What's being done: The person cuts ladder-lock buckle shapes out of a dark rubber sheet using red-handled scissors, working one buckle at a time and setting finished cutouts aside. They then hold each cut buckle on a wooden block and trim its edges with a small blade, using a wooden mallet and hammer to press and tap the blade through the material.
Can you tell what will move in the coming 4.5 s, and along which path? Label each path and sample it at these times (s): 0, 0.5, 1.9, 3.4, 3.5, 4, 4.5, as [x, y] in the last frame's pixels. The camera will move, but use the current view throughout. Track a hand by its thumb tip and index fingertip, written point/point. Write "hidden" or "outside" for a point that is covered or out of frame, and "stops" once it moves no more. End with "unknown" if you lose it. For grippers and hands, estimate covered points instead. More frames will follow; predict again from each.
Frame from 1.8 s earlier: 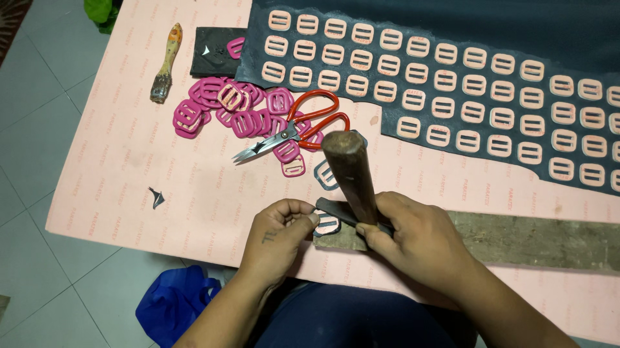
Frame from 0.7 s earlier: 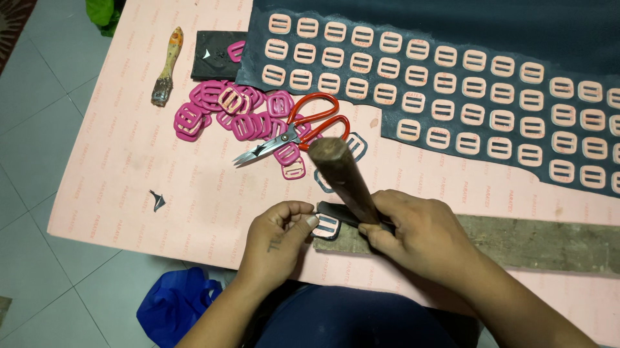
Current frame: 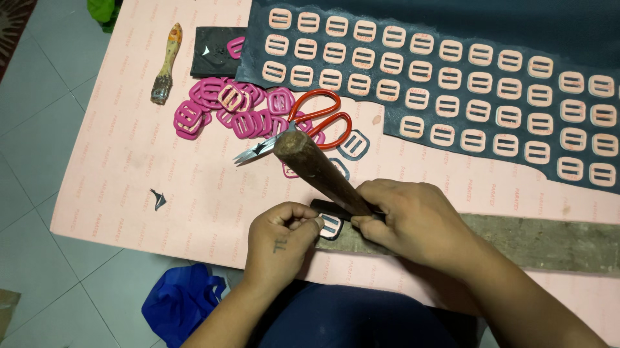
hammer with wooden handle: [332, 181] [331, 181] [347, 173] [366, 195] [364, 196] [370, 197] [351, 178]
right hand: [359, 225]/[356, 205] [359, 223]/[358, 203] [356, 223]/[354, 200] [364, 241]/[370, 223] [366, 242]/[371, 225] [366, 244]/[371, 225] [359, 233]/[363, 211]

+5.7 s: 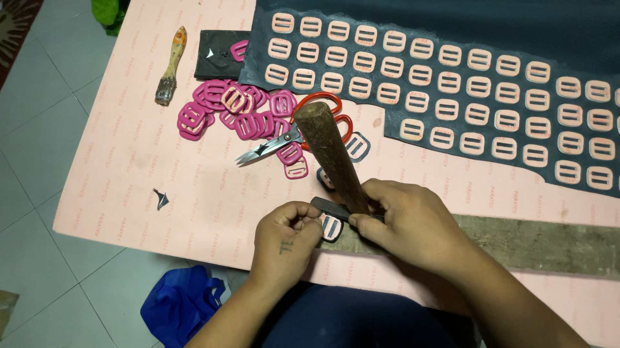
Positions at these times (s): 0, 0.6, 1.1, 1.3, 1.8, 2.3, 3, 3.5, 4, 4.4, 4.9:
hammer with wooden handle: [336, 167] [343, 181] [339, 200] [346, 201] [335, 186] [366, 187] [321, 191] [329, 186] [331, 201] [323, 196] [341, 205]
left hand: [318, 223]/[322, 219] [316, 225]/[322, 222] [316, 221]/[319, 218] [313, 224]/[319, 220] [322, 226]/[319, 224] [323, 228]/[321, 223] [324, 228]/[324, 225] [324, 226]/[321, 225] [320, 230]/[316, 229] stops
right hand: [355, 222]/[356, 201] [361, 225]/[361, 204] [365, 233]/[374, 219] [364, 237]/[371, 223] [356, 229]/[361, 211] [367, 238]/[373, 218] [363, 227]/[354, 205] [363, 226]/[359, 204] [366, 234]/[366, 217] [356, 232]/[354, 211] [371, 239]/[370, 220]

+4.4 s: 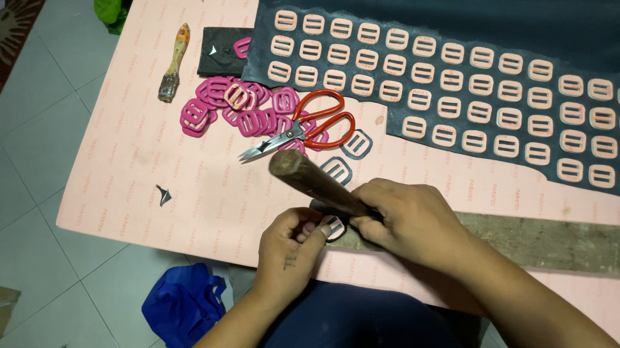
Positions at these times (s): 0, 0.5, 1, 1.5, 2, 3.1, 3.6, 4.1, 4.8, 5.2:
hammer with wooden handle: [325, 189] [343, 198] [401, 169] [354, 212] [468, 246] [417, 237] [427, 242] [425, 228] [401, 236] [395, 236]
buckle covered in dark rubber: [333, 228] [335, 229] [333, 222] [331, 225] [331, 215] [325, 209] [342, 226] stops
left hand: [326, 230]/[322, 221] [326, 226]/[324, 223] [326, 225]/[322, 219] [326, 221]/[323, 210] [316, 239]/[320, 214] [329, 208]/[334, 207] [341, 225]/[349, 222] [349, 250]/[343, 228] [344, 244]/[327, 220] [347, 249]/[333, 231]
right hand: [358, 225]/[356, 204] [373, 232]/[372, 213] [391, 223]/[391, 206] [377, 241]/[377, 223] [435, 237]/[438, 207] [419, 251]/[409, 219] [435, 248]/[423, 220] [419, 233]/[412, 201] [387, 248]/[387, 219] [380, 242]/[378, 205]

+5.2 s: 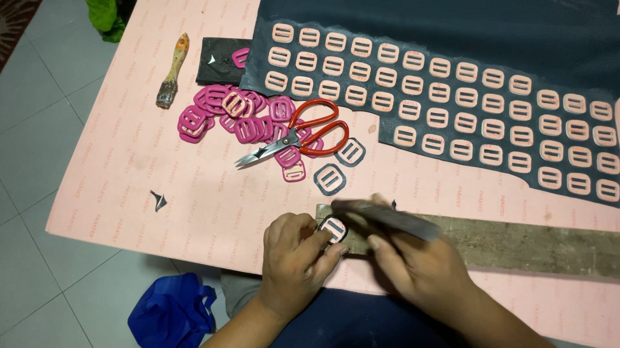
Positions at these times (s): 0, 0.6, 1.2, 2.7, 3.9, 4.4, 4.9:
hammer with wooden handle: [389, 237] [412, 222] [382, 251] [391, 228] [397, 228] [424, 226] [431, 232]
buckle covered in dark rubber: [333, 229] [337, 227] [336, 226] [334, 224] [321, 214] [329, 223] [332, 216]
left hand: [342, 251]/[328, 233] [324, 244]/[333, 228] [344, 245]/[333, 229] [331, 243]/[333, 232] [324, 220]/[322, 202] [331, 216]/[341, 218] [329, 206]/[342, 211]
right hand: [374, 243]/[373, 207] [401, 235]/[397, 197] [382, 264]/[372, 227] [384, 248]/[378, 216] [399, 235]/[391, 196] [419, 245]/[410, 211] [422, 252]/[418, 223]

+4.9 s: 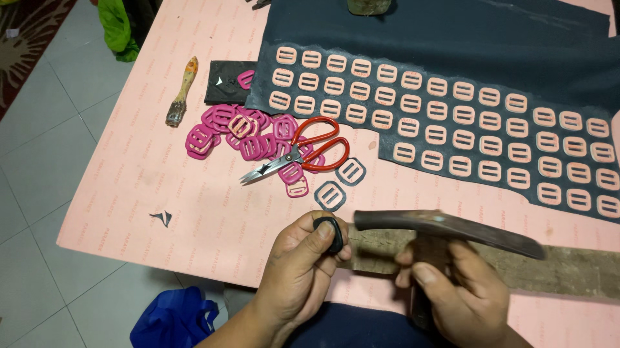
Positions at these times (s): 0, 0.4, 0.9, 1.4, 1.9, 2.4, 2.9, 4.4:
hammer with wooden handle: [429, 251] [436, 231] [433, 241] [435, 236] [422, 244] [426, 235] [421, 240] [422, 219]
buckle covered in dark rubber: [328, 235] [325, 217] [336, 227] [331, 215] [338, 228] [330, 214] [336, 223] [183, 184]
left hand: [325, 224]/[338, 229] [333, 222]/[322, 208] [341, 227]/[337, 224] [336, 222]/[325, 202] [341, 228]/[339, 219] [334, 217]/[320, 204] [339, 220]/[338, 214] [182, 211]/[161, 204]
right hand: [420, 272]/[415, 242] [436, 242]/[432, 199] [423, 256]/[415, 228] [430, 251]/[426, 210] [427, 252]/[419, 226] [425, 244]/[417, 210] [418, 247]/[409, 221] [420, 220]/[414, 201]

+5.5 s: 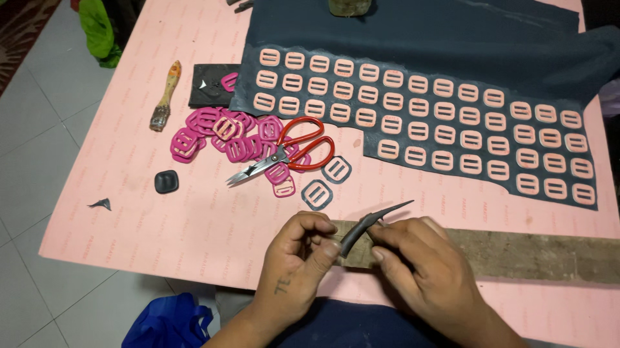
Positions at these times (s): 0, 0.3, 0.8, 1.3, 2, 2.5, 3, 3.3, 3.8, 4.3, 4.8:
hammer with wooden handle: [383, 242] [379, 239] [385, 244] [390, 242] [382, 235] [383, 237] [384, 236] [396, 247] stops
left hand: [336, 246]/[334, 232] [356, 269]/[348, 232] [356, 269]/[346, 219] [385, 304]/[373, 237] [358, 272]/[342, 213] [357, 273]/[341, 253] [332, 241]/[334, 212] [376, 277]/[357, 217] [242, 166]/[230, 156] [284, 164]/[285, 161] [291, 198]/[300, 193]
right hand: [376, 258]/[376, 230] [365, 275]/[360, 267] [369, 289]/[378, 295] [374, 291]/[366, 287] [365, 291]/[354, 257] [366, 284]/[365, 278] [360, 278]/[351, 256] [348, 296]/[341, 238] [383, 278]/[389, 231] [388, 250]/[393, 221] [403, 238]/[401, 225]

